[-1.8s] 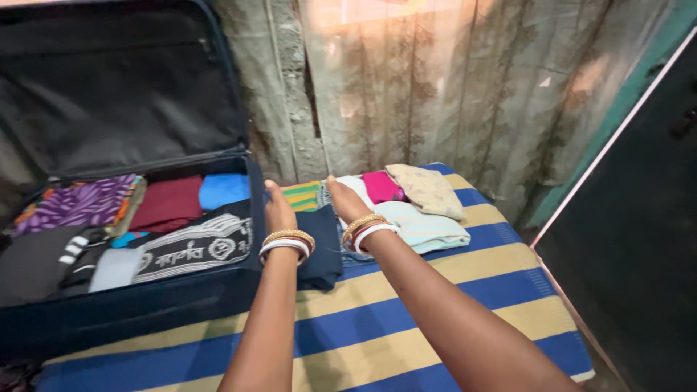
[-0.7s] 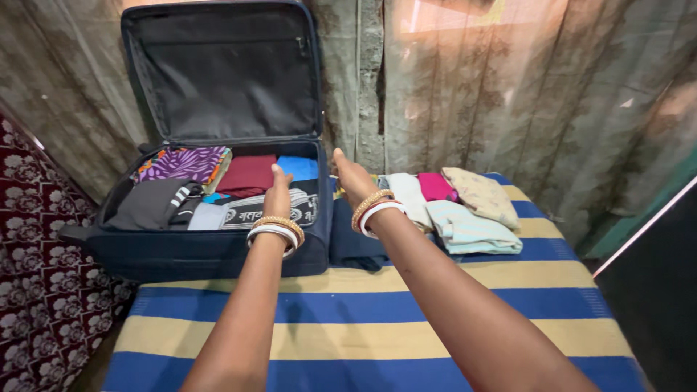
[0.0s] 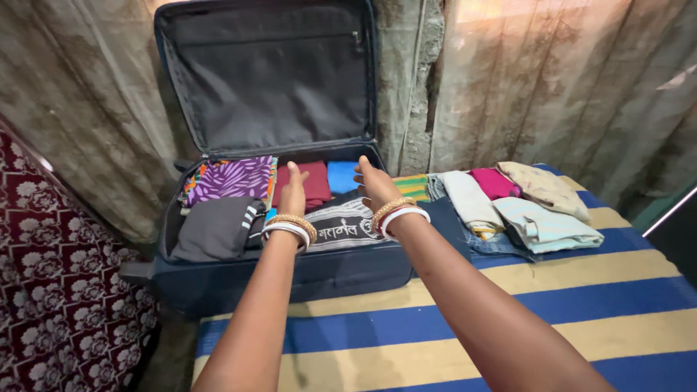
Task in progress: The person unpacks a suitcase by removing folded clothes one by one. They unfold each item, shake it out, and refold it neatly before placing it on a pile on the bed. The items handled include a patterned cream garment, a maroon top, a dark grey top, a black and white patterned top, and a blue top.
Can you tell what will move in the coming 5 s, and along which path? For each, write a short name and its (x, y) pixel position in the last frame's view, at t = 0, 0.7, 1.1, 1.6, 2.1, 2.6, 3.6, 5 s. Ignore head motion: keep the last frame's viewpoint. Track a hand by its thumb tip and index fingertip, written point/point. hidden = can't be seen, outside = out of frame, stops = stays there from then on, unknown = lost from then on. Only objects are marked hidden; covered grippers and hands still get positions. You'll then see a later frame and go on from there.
maroon garment: (309, 183) (309, 183) (309, 183) (309, 183) (306, 177) (304, 175) (347, 192) (489, 218)
left hand: (291, 162)/(307, 173) (307, 166)/(316, 180) (305, 185)/(302, 189) (312, 192)/(296, 189) (308, 190)/(298, 187) (299, 187)/(293, 186) (331, 189)/(318, 175) (474, 158)/(472, 157)
right hand: (363, 159)/(354, 169) (351, 169)/(348, 177) (317, 194)/(324, 185) (312, 202)/(316, 182) (313, 195)/(315, 190) (330, 191)/(325, 177) (370, 153)/(356, 154) (499, 164)/(485, 154)

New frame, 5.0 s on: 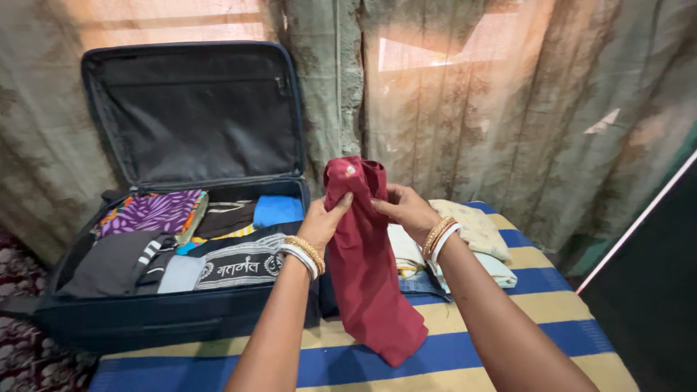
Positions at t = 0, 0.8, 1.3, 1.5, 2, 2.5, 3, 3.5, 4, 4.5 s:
maroon garment: (365, 256) (353, 242) (356, 249) (358, 236) (357, 229) (354, 276) (351, 268) (353, 257) (332, 251) (303, 196)
left hand: (350, 196)/(354, 195) (306, 175)/(304, 180) (332, 169)/(328, 173) (329, 167)/(312, 164) (336, 202)/(351, 206) (341, 195)/(352, 203) (340, 201)/(350, 199) (336, 222)/(340, 204) (321, 210)/(306, 224) (283, 196)/(310, 186)
right hand: (371, 202)/(364, 192) (351, 173)/(352, 170) (335, 188)/(333, 178) (349, 166)/(345, 165) (375, 142)/(374, 142) (345, 220)/(339, 194) (342, 227)/(355, 213) (335, 213)/(340, 207) (335, 188)/(339, 173) (344, 185)/(332, 198)

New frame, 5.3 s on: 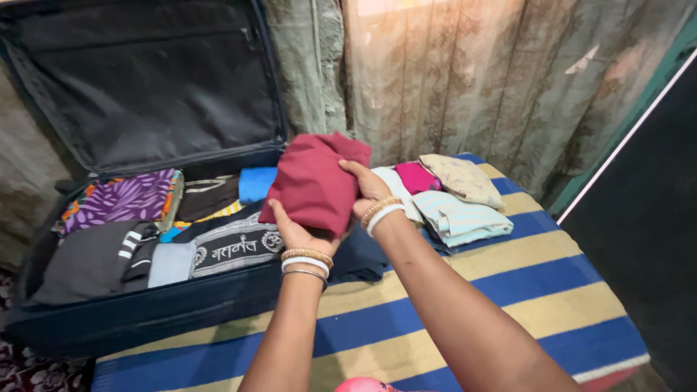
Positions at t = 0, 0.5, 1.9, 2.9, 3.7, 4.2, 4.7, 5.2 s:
maroon garment: (314, 183) (326, 201) (328, 192) (324, 190) (363, 189) (365, 187) (352, 191) (337, 194)
left hand: (267, 197)/(307, 183) (311, 186)/(305, 173) (297, 175)/(320, 167) (289, 191)/(299, 177) (338, 198)/(329, 183) (343, 198)/(332, 185) (342, 200)/(323, 198) (335, 201)/(314, 191)
right hand: (340, 162)/(330, 158) (323, 176)/(323, 174) (331, 161)/(320, 150) (344, 184)/(332, 182) (386, 191)/(380, 179) (384, 188)/(379, 178) (367, 186)/(365, 181) (357, 199)/(357, 178)

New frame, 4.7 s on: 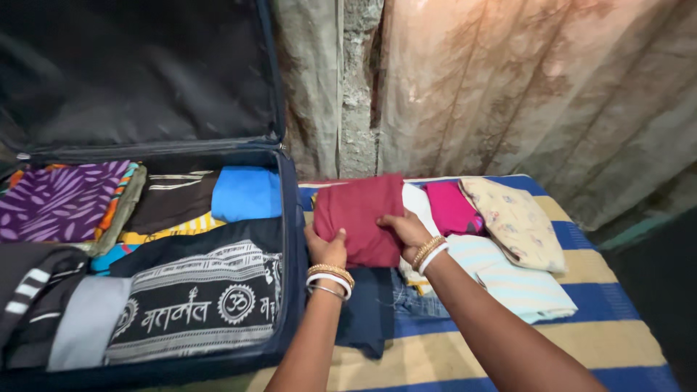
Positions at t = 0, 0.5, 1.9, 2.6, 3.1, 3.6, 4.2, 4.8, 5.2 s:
maroon garment: (358, 219) (338, 217) (332, 228) stops
left hand: (343, 229)/(318, 221) (332, 230)/(305, 212) (345, 233)/(317, 221) (339, 233)/(326, 236) (310, 219)/(325, 241) (283, 245)/(304, 259) (262, 273)/(285, 271) (174, 249)/(218, 257) (134, 237)/(183, 241)
right hand: (380, 221)/(378, 210) (363, 227)/(368, 198) (346, 230)/(356, 204) (352, 239)/(361, 229) (365, 222)/(357, 230) (355, 232)/(337, 240) (351, 254)/(321, 261) (276, 244)/(258, 251) (223, 248)/(215, 254)

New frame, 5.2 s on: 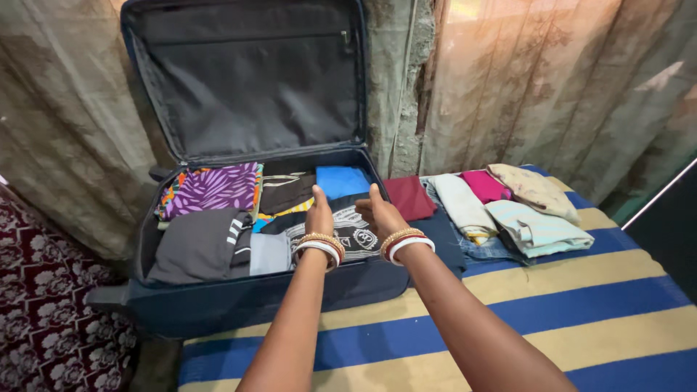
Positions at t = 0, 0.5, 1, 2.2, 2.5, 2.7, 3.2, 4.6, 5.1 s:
dark grey-brown garment with cream stripes: (286, 191) (286, 191) (286, 191) (290, 194) (289, 202) (292, 202) (293, 214) (452, 234) (458, 227)
left hand: (315, 186)/(326, 200) (295, 186)/(298, 193) (292, 193)/(285, 194) (294, 200)/(289, 197) (274, 192)/(261, 199) (263, 189)/(285, 190) (267, 185)/(289, 189) (452, 199)/(424, 163) (457, 174)/(449, 166)
right hand: (375, 186)/(355, 201) (337, 188)/(326, 206) (300, 203)/(302, 194) (303, 206)/(303, 204) (298, 196)/(302, 192) (293, 185)/(296, 192) (296, 233)/(294, 207) (460, 169)/(453, 166) (466, 160)/(464, 150)

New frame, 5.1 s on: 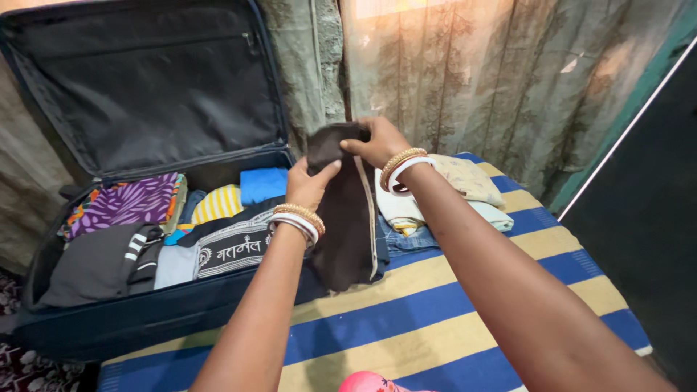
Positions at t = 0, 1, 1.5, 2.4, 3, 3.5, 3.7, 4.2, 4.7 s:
dark grey-brown garment with cream stripes: (346, 212) (355, 199) (373, 208) (371, 211) (353, 204) (359, 205) (361, 208) (348, 205) (356, 215)
left hand: (335, 160)/(332, 154) (324, 144)/(312, 148) (350, 178)/(357, 175) (356, 188)/(344, 161) (344, 172)/(347, 164) (360, 170)/(340, 146) (352, 159)/(346, 149) (299, 154)/(300, 169) (333, 150)/(332, 157)
right hand: (343, 146)/(345, 137) (345, 136)/(344, 129) (361, 125)/(370, 126) (368, 169)/(345, 174) (353, 169)/(352, 158) (352, 137)/(357, 125) (347, 130)/(348, 125) (370, 141)/(374, 132) (336, 148)/(333, 139)

